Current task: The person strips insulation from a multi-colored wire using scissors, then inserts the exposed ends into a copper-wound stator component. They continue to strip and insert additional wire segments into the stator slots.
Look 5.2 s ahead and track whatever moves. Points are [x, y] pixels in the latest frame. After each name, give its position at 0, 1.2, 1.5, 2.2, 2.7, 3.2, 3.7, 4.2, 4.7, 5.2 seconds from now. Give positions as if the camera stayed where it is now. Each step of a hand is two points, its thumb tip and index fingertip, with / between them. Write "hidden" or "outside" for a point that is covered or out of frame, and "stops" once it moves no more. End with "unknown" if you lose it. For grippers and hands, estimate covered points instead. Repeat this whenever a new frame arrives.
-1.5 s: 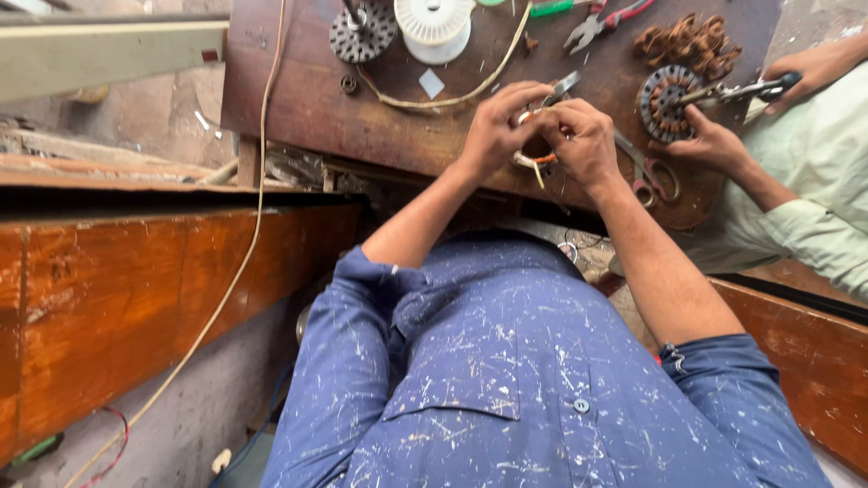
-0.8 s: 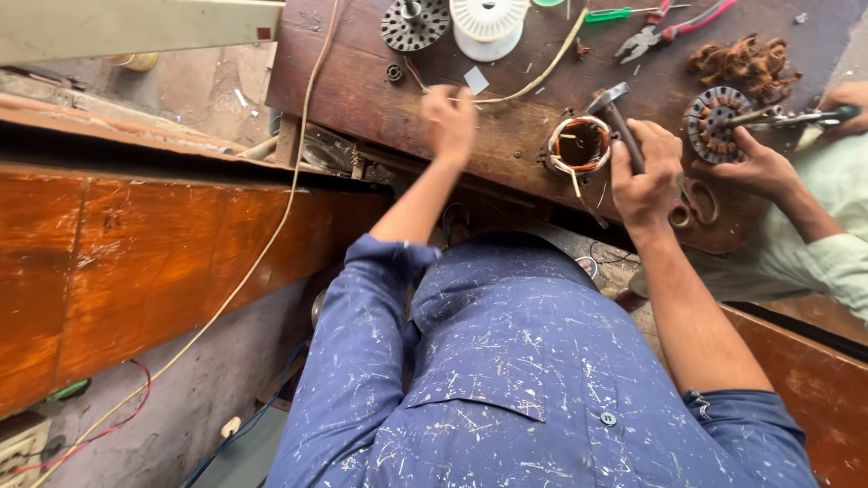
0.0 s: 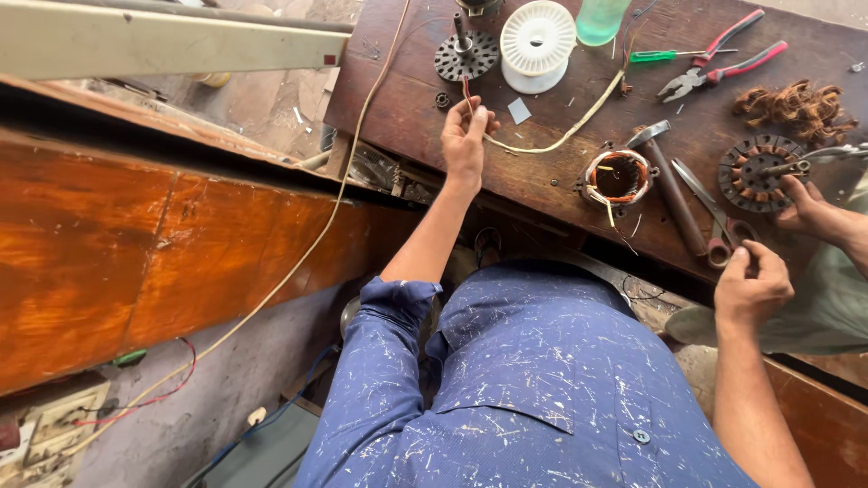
cream cable with multi-colored wires: [563, 138] [590, 247] [533, 239] [396, 209] [571, 377] [669, 478] [502, 436] [503, 451] [442, 406] [440, 425]
red-handled scissors: [715, 216] [586, 222] [545, 216] [465, 195] [538, 258] [651, 271] [549, 348] [517, 313] [490, 307] [483, 305]
left hand: [481, 104]/[479, 92] [519, 175]/[527, 168] [503, 189]/[510, 184] [429, 176]/[438, 179] [490, 248]/[501, 247] [517, 309]/[523, 302] [481, 321]/[487, 307] [463, 289]/[471, 283] [452, 275]/[453, 267] [442, 284]/[445, 277]
right hand: [741, 248]/[746, 236] [560, 299]/[570, 225] [526, 288]/[534, 207] [461, 253]/[470, 180] [524, 309]/[526, 236] [613, 313]/[594, 260] [553, 395]/[536, 321] [524, 368]/[519, 297] [498, 355]/[486, 288] [485, 336]/[487, 277]

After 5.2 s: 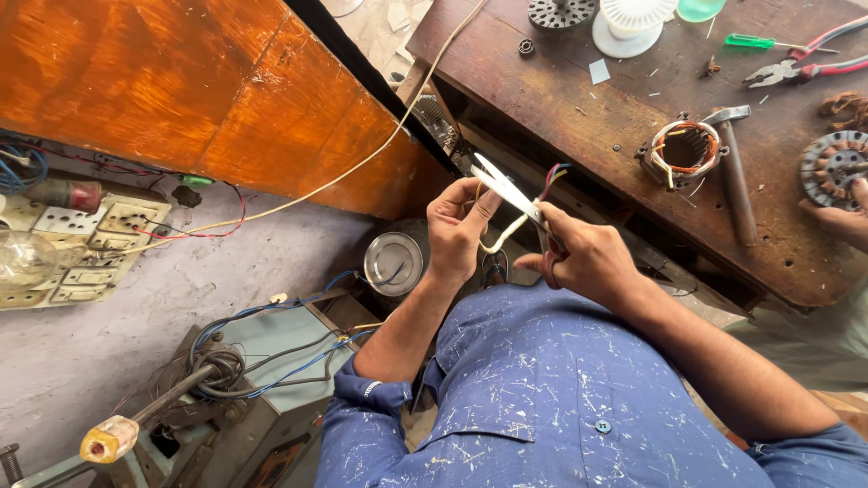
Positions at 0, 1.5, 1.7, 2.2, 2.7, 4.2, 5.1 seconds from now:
cream cable with multi-colored wires: [502, 239] [504, 226] [421, 201] [508, 230] [517, 220] [553, 257] [586, 231]
red-handled scissors: [534, 214] [535, 224] [534, 217] [536, 219] [538, 213] [793, 162] [769, 206]
left hand: [495, 195]/[499, 190] [491, 191]/[496, 178] [501, 194]/[501, 184] [503, 193]/[507, 188] [509, 193]/[511, 187] [546, 207]/[551, 201] [593, 193]/[600, 188]
right hand: [520, 261]/[538, 201] [532, 294]/[544, 236] [520, 278]/[536, 218] [520, 283]/[534, 217] [529, 254]/[541, 203] [740, 200]/[797, 170] [621, 186]/[610, 178]

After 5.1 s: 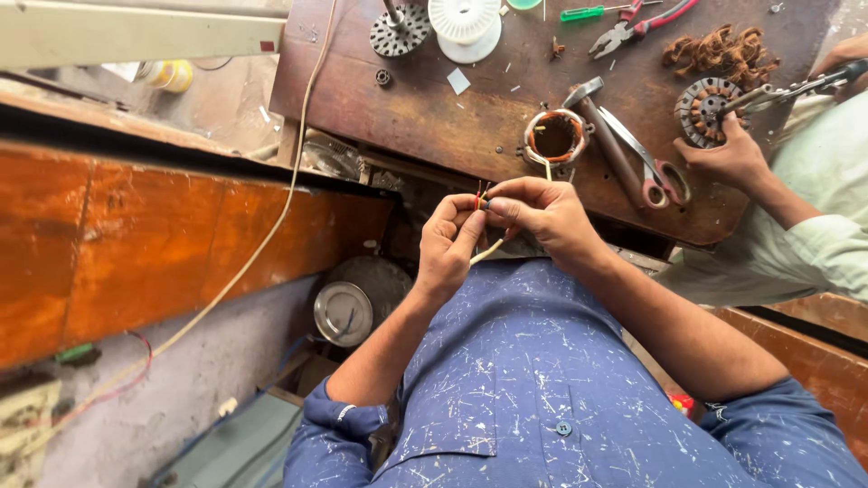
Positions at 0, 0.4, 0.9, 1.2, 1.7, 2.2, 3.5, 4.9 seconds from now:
cream cable with multi-colored wires: [486, 252] [461, 238] [481, 210] [495, 217] [524, 209] [554, 214] stops
left hand: [480, 215]/[486, 206] [469, 200]/[476, 192] [485, 211]/[493, 210] [504, 220]/[507, 221] [534, 216]/[536, 214] [549, 224]/[553, 216] stops
right hand: [501, 203]/[491, 195] [493, 200]/[490, 195] [594, 174]/[589, 178] [591, 172]/[588, 189] [567, 213]/[572, 210] [561, 231]/[566, 230] [555, 238]/[570, 213] [560, 225]/[564, 226]

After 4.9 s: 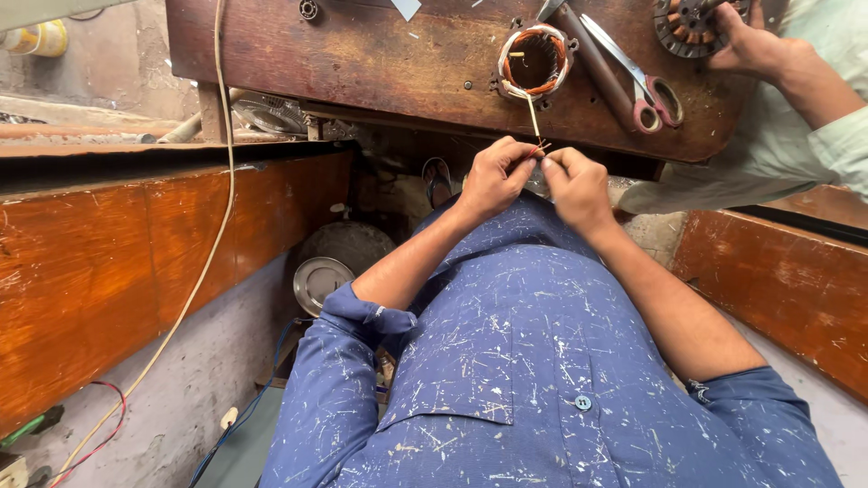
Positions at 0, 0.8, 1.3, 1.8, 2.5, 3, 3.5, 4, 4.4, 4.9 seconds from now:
cream cable with multi-colored wires: [534, 155] [532, 148] [520, 153] [517, 151] [509, 154] [524, 154] stops
left hand: [532, 161]/[537, 152] [533, 159]/[539, 151] [530, 160]/[533, 152] [519, 157]/[515, 153] [519, 155]/[519, 160] [532, 160]/[538, 151] [533, 163]/[541, 156] stops
right hand: [546, 163]/[551, 163] [578, 138]/[584, 134] [542, 155]/[546, 144] [531, 158]/[529, 142] [529, 159]/[526, 158] [539, 178]/[555, 147] [547, 160]/[545, 156] [546, 165]/[546, 160] stops

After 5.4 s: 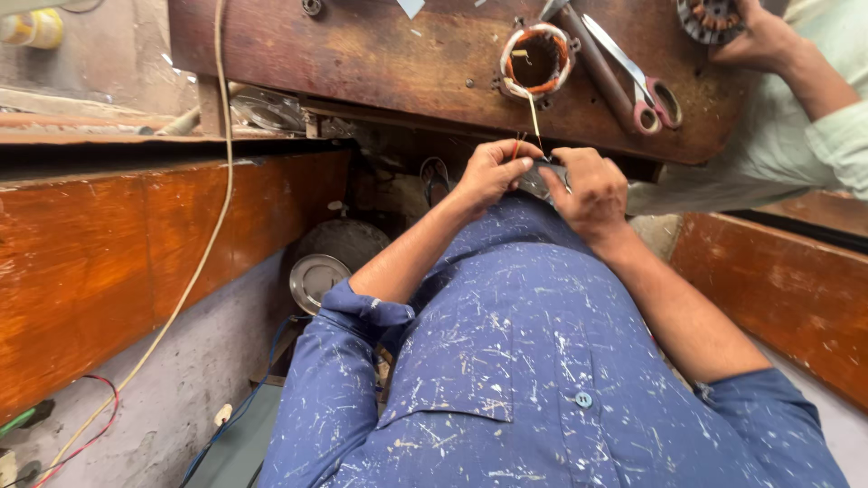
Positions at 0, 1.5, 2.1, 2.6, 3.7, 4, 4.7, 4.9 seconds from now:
cream cable with multi-colored wires: [518, 155] [526, 190] [523, 192] [533, 159] [533, 151] [505, 193] [496, 169] [492, 165]
red-handled scissors: [639, 80] [582, 177] [565, 168] [656, 95] stops
left hand: [533, 162]/[542, 156] [557, 137]/[556, 141] [556, 137]/[556, 141] [548, 151]/[557, 142] [525, 160]/[536, 145] [502, 142]/[520, 130] [505, 170]/[508, 162] [503, 162]/[508, 162]
right hand: [548, 174]/[560, 160] [548, 223]/[581, 159] [536, 222]/[574, 153] [629, 135]/[667, 94] [542, 161]/[545, 157] [518, 184]/[519, 171] [514, 161]/[508, 156] [499, 149]/[491, 145]

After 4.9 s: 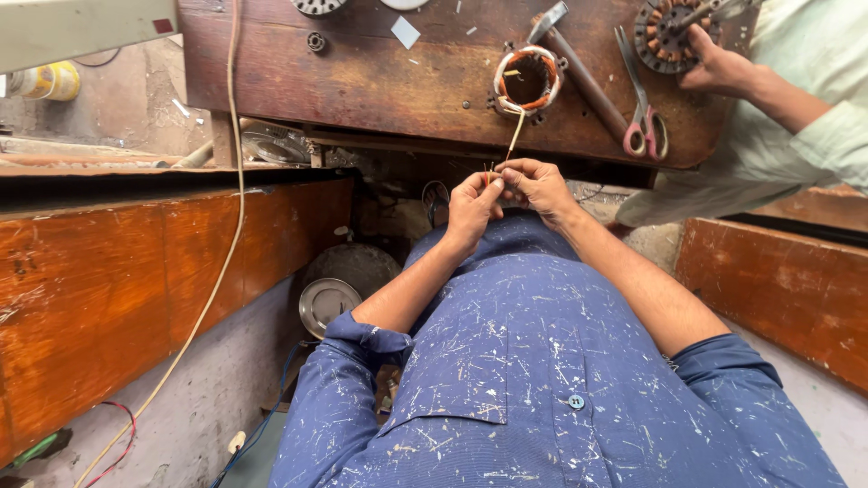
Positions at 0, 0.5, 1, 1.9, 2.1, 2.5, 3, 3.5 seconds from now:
cream cable with multi-colored wires: [492, 180] [480, 171] [477, 164] [479, 164] [485, 168] [481, 165] [482, 167] [480, 173]
cream-sleeved stator lead wire: [517, 131] [512, 132] [500, 145] [507, 140] [503, 142] [506, 144] stops
left hand: [502, 176]/[508, 177] [492, 163]/[491, 166] [487, 155]/[487, 166] [491, 163]/[489, 174] [492, 167]/[489, 175] [486, 167]/[487, 165] [488, 170]/[487, 167] [483, 175]/[475, 154]
right hand: [498, 164]/[490, 162] [516, 112]/[513, 118] [506, 128]/[506, 129] [492, 142]/[498, 141] [490, 147]/[494, 145] [493, 146]/[498, 151] [492, 148]/[499, 156] [489, 155]/[490, 159]

